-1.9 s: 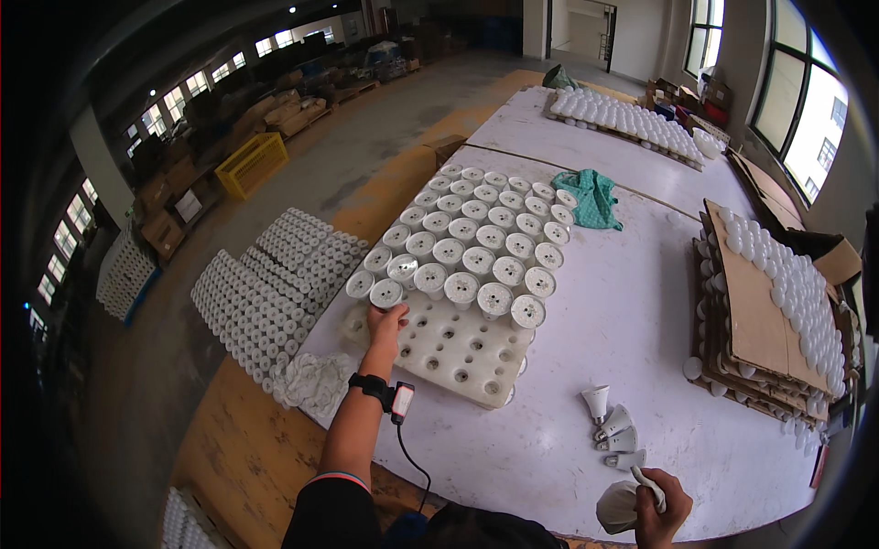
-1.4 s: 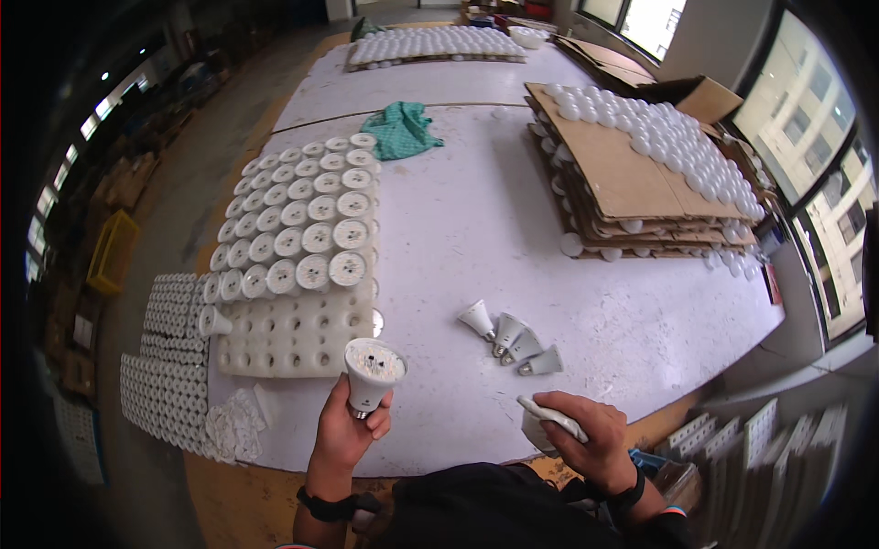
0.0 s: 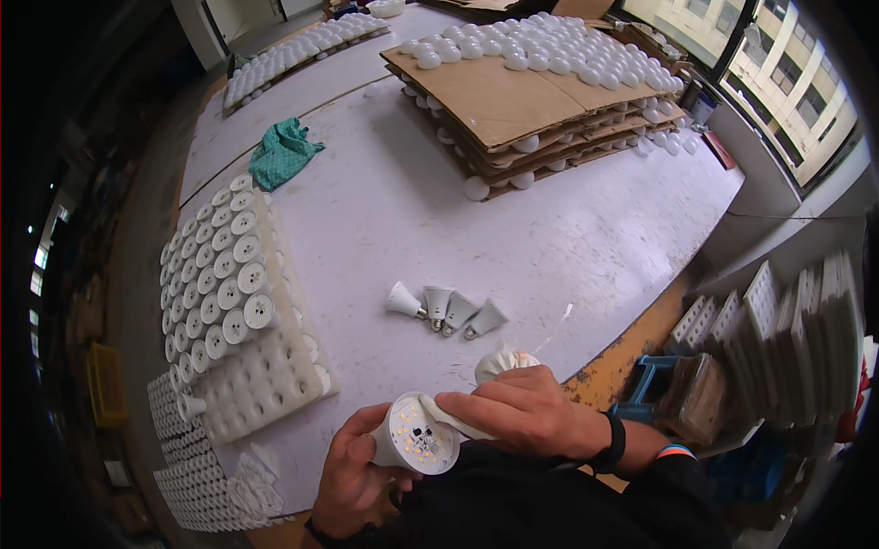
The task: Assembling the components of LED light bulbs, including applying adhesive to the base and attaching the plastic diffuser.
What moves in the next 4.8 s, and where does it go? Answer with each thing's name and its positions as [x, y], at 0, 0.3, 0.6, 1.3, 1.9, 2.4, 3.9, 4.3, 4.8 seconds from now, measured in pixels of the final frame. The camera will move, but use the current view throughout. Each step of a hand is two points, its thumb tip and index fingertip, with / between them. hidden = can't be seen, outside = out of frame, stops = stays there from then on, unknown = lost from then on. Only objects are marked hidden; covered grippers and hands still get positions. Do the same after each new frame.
white adhesive piping bag: [488, 391] [487, 393] [487, 397] [495, 417] [598, 353] [521, 360] [427, 374] [473, 380] [503, 404]
white LED bulb body: [412, 435] [408, 428] [412, 430] [417, 447] [487, 370] hidden [509, 338] stops
white LED bulb body: [190, 406] [190, 406] [190, 406] [190, 406] [190, 406] [190, 406] [190, 404] [267, 413] [421, 446]
left hand: [359, 430]/[403, 413] [374, 453]/[379, 406] [387, 464]/[374, 418] [391, 456]/[376, 476] [471, 367]/[478, 359] [530, 419]/[522, 348] [200, 398]/[199, 398] [247, 415]/[279, 397] [359, 432]/[410, 417]
right hand: [472, 421]/[451, 394] [463, 427]/[456, 398] [460, 425]/[457, 405] [469, 439]/[477, 421] [584, 354]/[580, 347] [527, 277]/[501, 321] [413, 357]/[397, 338] [458, 382]/[447, 348] [487, 423]/[479, 381]

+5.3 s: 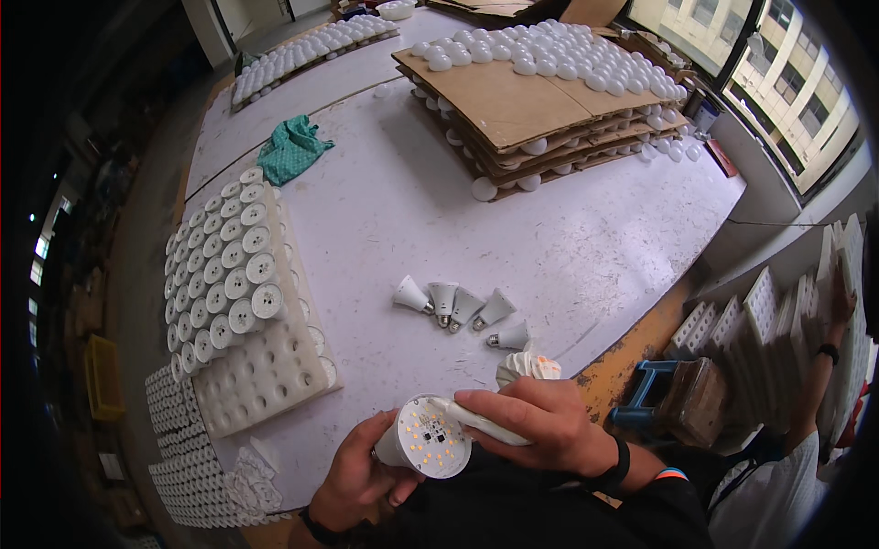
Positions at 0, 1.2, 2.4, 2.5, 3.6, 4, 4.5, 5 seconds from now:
white adhesive piping bag: [505, 401] [507, 395] [506, 407] [504, 402] [480, 382] [482, 393] [404, 413] [361, 435]
white LED bulb body: [426, 438] [427, 432] [407, 397] [397, 373] [495, 339] stops
white LED bulb body: [268, 302] [268, 302] [268, 302] [268, 302] [268, 302] [279, 305] [296, 427] [305, 467]
left hand: [377, 409]/[426, 425] [373, 437]/[398, 403] [366, 422]/[354, 396] [356, 406]/[346, 370] [303, 319]/[293, 316] [305, 303]/[281, 298] [273, 430]/[325, 408] [292, 443]/[332, 460]
right hand: [475, 428]/[466, 394] [484, 420]/[477, 405] [476, 418]/[482, 402] [477, 414]/[483, 397] [472, 383]/[464, 362] [474, 383]/[465, 360] [394, 424]/[373, 400] [357, 458]/[315, 434]

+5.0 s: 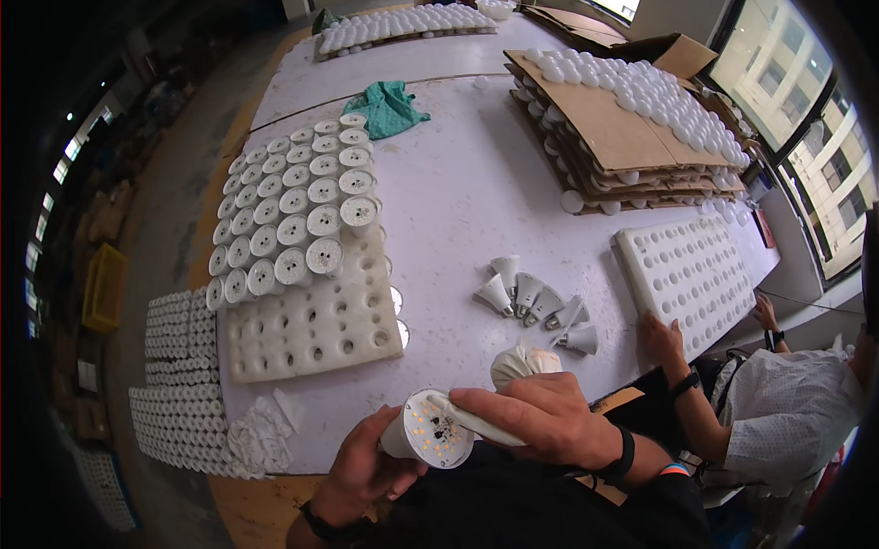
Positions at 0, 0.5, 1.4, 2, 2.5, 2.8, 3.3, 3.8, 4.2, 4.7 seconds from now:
white adhesive piping bag: [508, 395] [503, 395] [512, 399] [506, 416] [548, 383] [591, 363] [589, 343] [562, 375] [552, 381] [546, 393]
white LED bulb body: [430, 430] [437, 434] [439, 427] [432, 429] [440, 349] [438, 325] [476, 293] stops
white LED bulb body: [324, 257] [324, 257] [324, 257] [324, 257] [324, 257] [324, 257] [324, 257] [332, 267] [451, 385] [471, 423]
left hand: [381, 403]/[428, 426] [388, 404]/[435, 430] [381, 443]/[399, 404] [386, 458]/[387, 452] [408, 358]/[422, 348] [442, 341]/[440, 339] [390, 311]/[393, 308] [358, 277]/[339, 269] [394, 378]/[438, 376] [415, 395]/[464, 413]
right hand: [482, 423]/[464, 389] [492, 424]/[461, 389] [493, 422]/[490, 406] [479, 437]/[492, 417] [521, 397]/[521, 374] [574, 375]/[568, 352] [576, 346]/[573, 326] [549, 376]/[546, 350] [528, 405]/[525, 369] [527, 421]/[509, 383]

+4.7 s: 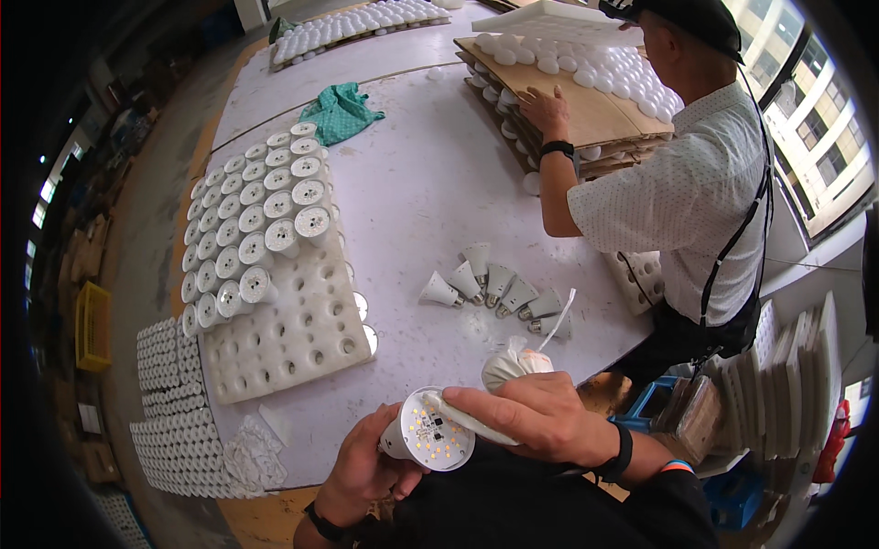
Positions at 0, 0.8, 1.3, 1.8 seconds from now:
white LED bulb body: [430, 430] [439, 425] [439, 412] [435, 415]
left hand: [377, 403]/[429, 417] [370, 418]/[401, 399] [376, 446]/[382, 422] [396, 455]/[376, 462]
right hand: [488, 422]/[457, 388] [484, 419]/[471, 391] [476, 418]/[482, 401] [476, 423]/[486, 407]

